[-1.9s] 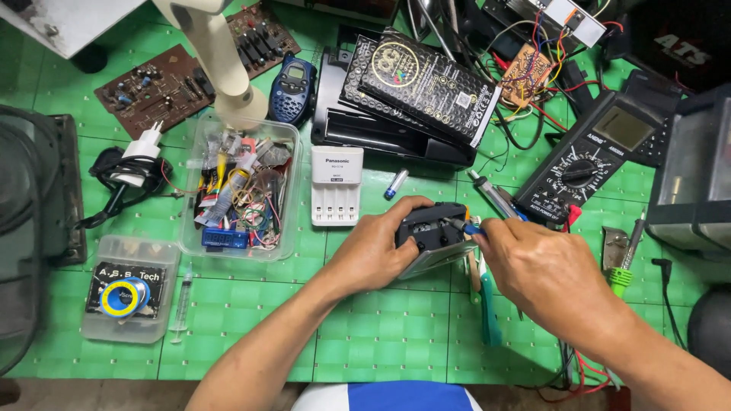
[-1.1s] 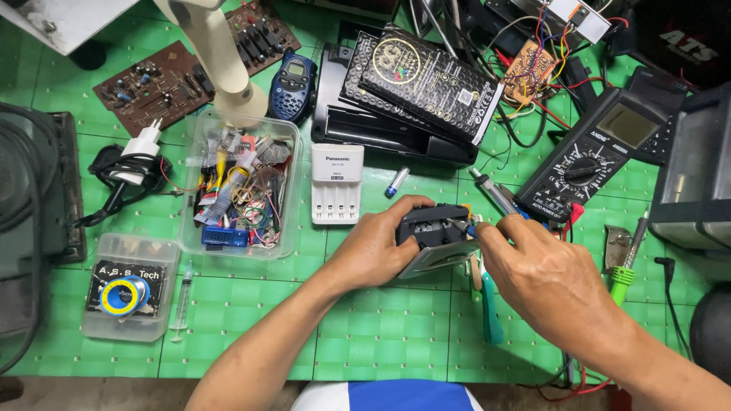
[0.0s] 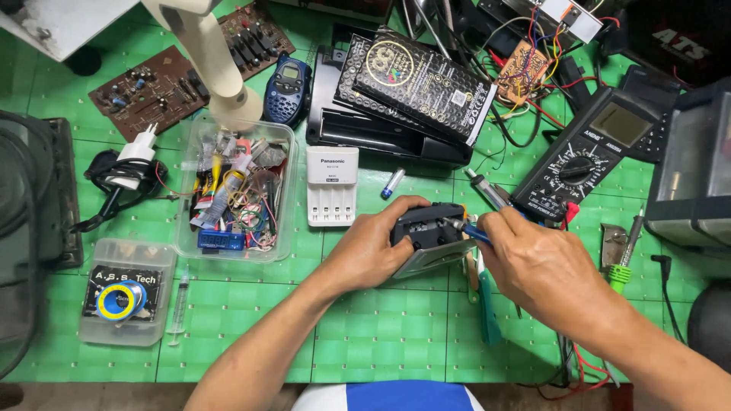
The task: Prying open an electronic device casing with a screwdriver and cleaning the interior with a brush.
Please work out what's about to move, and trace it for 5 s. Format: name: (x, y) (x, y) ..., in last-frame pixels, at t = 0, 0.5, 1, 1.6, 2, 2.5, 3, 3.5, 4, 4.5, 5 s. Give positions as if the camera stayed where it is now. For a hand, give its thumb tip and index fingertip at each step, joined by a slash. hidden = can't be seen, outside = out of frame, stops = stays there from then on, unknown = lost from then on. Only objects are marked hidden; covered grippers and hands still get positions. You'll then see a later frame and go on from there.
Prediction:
right hand: (482, 247)/(493, 236) (476, 241)/(499, 244) (479, 245)/(499, 244) (480, 247)/(494, 241) (478, 242)/(499, 248) (474, 244)/(499, 248) (472, 247)/(496, 245) (475, 243)/(498, 252) (485, 246)/(490, 243) stops

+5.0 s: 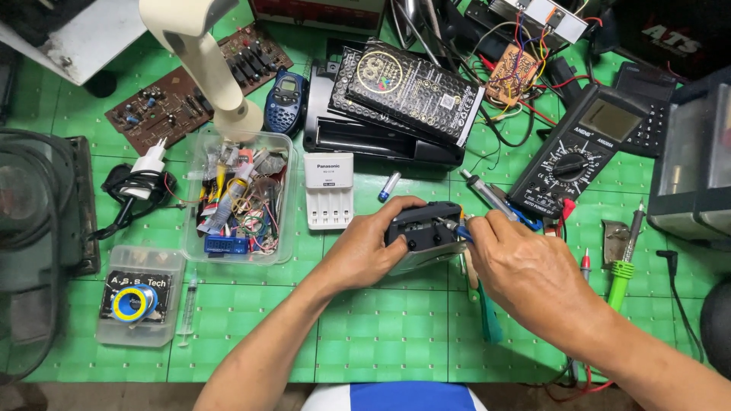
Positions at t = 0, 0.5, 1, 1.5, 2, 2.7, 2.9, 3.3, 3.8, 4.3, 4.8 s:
right hand: (477, 244)/(486, 244) (463, 244)/(491, 246) (468, 239)/(488, 246) (475, 246)/(483, 244) (492, 244)/(481, 244) (483, 235)/(481, 237) (466, 241)/(481, 240) (483, 241)/(484, 239) (484, 244)/(488, 247) (467, 244)/(476, 227) (464, 228)/(488, 245)

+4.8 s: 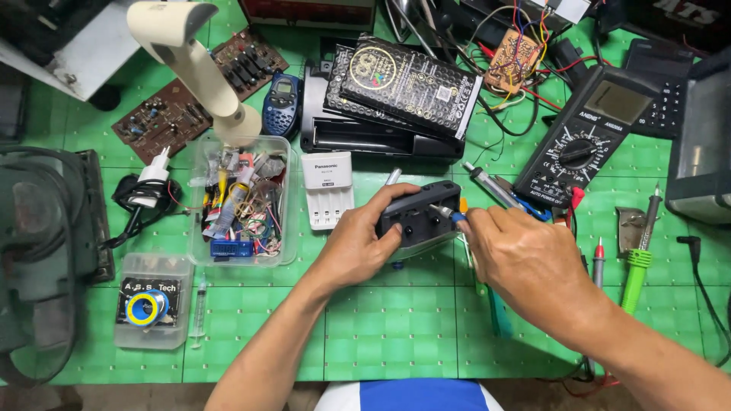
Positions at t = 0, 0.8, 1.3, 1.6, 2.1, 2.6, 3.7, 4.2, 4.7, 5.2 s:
blue-handled screwdriver tool: (461, 219) (460, 220) (457, 216) (457, 217) (456, 219) (454, 215) (455, 209) (460, 215) (491, 223) (485, 231)
right hand: (464, 223)/(489, 239) (465, 237)/(465, 211) (461, 220)/(479, 226) (459, 220)/(482, 233) (465, 230)/(472, 221) (454, 217)/(479, 229) (475, 209)/(467, 204) (464, 221)/(492, 238) (507, 225)/(498, 215) (504, 231)/(493, 228)

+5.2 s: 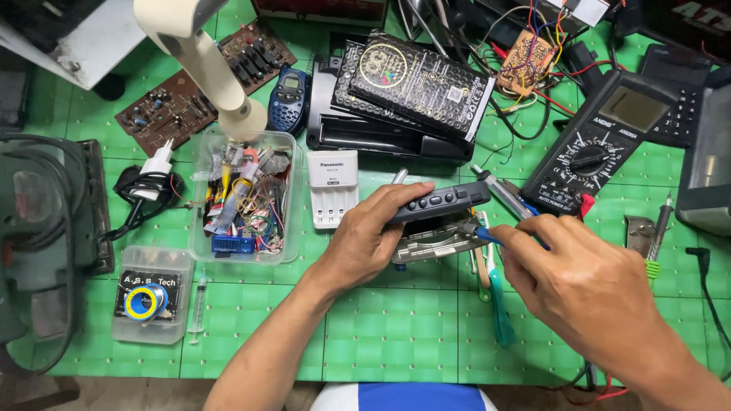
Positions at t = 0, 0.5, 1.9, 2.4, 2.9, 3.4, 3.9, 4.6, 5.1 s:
dark grey portable cassette player: (440, 218) (439, 220) (434, 211) (432, 212) (433, 216) (434, 200) (436, 197) (439, 204) (446, 210)
blue-handled screwdriver tool: (493, 236) (478, 231) (479, 228) (466, 233) (460, 241) (568, 220) (497, 212) (452, 236) (465, 218)
left hand: (391, 229)/(429, 188) (393, 229)/(431, 190) (402, 215)/(421, 180) (404, 216)/(421, 181) (404, 218)/(422, 185) (401, 213)/(410, 171) (416, 224)/(404, 180) (423, 243)/(402, 206) (436, 237)/(414, 190)
right hand: (512, 237)/(501, 234) (491, 236)/(474, 221) (497, 239)/(482, 220) (489, 245)/(472, 226) (489, 253)/(469, 235) (592, 238)/(586, 224) (508, 228)/(488, 225) (462, 243)/(456, 227) (476, 228)/(470, 219)

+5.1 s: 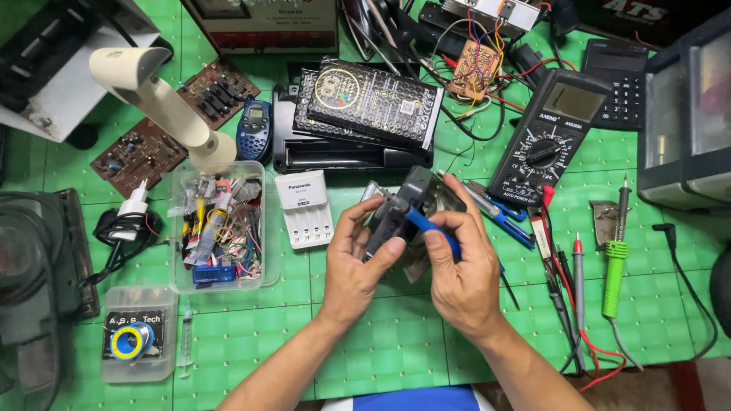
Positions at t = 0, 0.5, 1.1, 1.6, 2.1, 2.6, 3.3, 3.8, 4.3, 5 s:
dark grey portable cassette player: (407, 217) (413, 236) (431, 245) (416, 244) (416, 232) (427, 229) (385, 227) (371, 220) stops
blue-handled screwdriver tool: (423, 223) (453, 243) (479, 269) (513, 267) (487, 240) (494, 224) (456, 238) (452, 241) (434, 238) (424, 226)
left hand: (402, 243)/(378, 202) (427, 275)/(370, 191) (441, 294)/(374, 200) (405, 287)/(409, 282) (415, 255)/(350, 242) (403, 260)/(338, 177) (391, 247)/(358, 198) (382, 248)/(358, 219) (378, 245)/(352, 213) (375, 250)/(354, 212)
right hand: (432, 231)/(429, 223) (464, 253)/(453, 243) (487, 276)/(477, 264) (484, 259)/(493, 235) (467, 237)/(464, 237) (477, 224)/(462, 241) (468, 249)/(462, 237) (456, 250)/(460, 235) (437, 243)/(438, 231) (427, 229)/(425, 219)

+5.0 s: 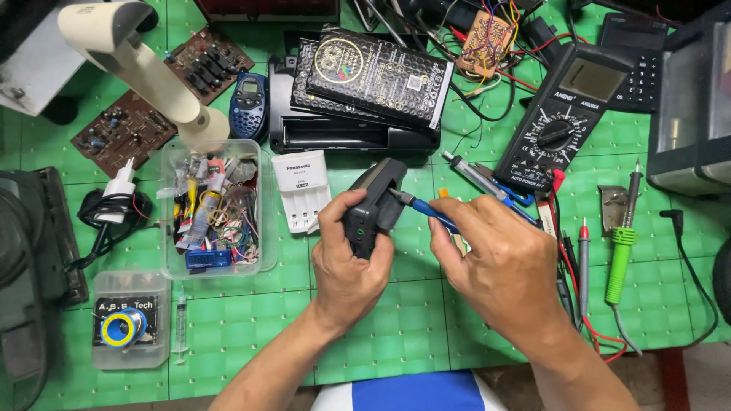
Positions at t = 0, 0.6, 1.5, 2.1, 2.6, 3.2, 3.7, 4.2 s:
dark grey portable cassette player: (373, 205) (391, 212) (397, 220) (402, 229) stops
blue-handled screwdriver tool: (432, 211) (467, 210) (465, 195) (469, 207) (470, 207) (472, 213) (468, 212) (461, 215)
left hand: (377, 236)/(357, 196) (385, 241)/(368, 200) (388, 248)/(382, 205) (394, 254)/(394, 211) (392, 252)/(390, 208) (393, 255)/(394, 209) stops
right hand: (434, 215)/(433, 204) (471, 217)/(474, 206) (477, 200)/(468, 181) (460, 226)/(489, 201) (469, 218)/(479, 203) (466, 228)/(472, 199) (469, 221)/(481, 204) (460, 222)/(496, 215)

